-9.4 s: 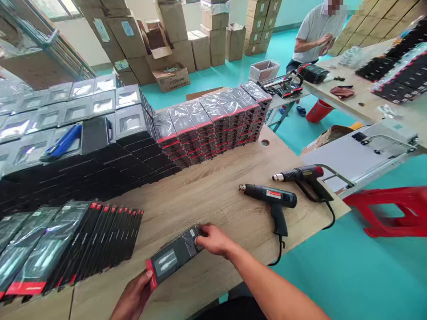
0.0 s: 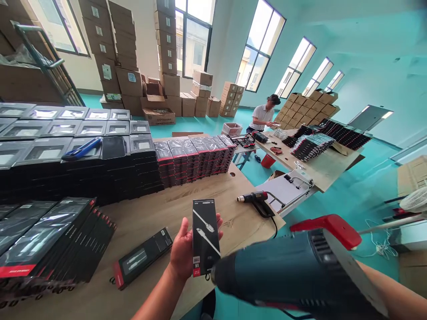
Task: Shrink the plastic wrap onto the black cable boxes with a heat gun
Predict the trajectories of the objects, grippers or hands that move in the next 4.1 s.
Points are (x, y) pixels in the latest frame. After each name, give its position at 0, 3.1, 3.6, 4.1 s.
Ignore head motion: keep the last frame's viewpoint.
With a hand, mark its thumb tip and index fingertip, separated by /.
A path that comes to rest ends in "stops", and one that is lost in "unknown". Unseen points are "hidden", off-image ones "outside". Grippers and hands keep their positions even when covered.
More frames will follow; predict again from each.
teal heat gun: hidden (281, 209) (310, 228) (338, 246)
black cable box with red end: (206, 236) (213, 241) (197, 228) (190, 225)
left hand: (185, 217)/(215, 215) (203, 231)/(208, 226) (188, 228)/(189, 211) (180, 226)/(181, 210)

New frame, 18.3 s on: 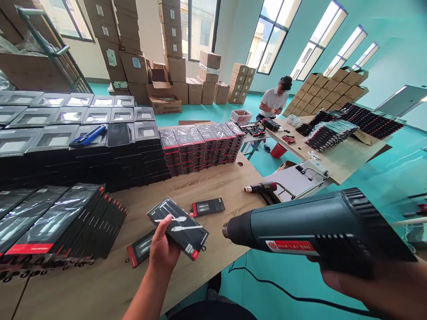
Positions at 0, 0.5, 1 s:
teal heat gun: (317, 231) (303, 231) (303, 220)
black cable box with red end: (177, 228) (179, 226) (200, 242)
left hand: (167, 213)/(176, 208) (166, 216)/(169, 196) (189, 226)/(203, 220)
right hand: (322, 276)/(324, 257) (321, 274)/(310, 259) (300, 253)/(293, 239)

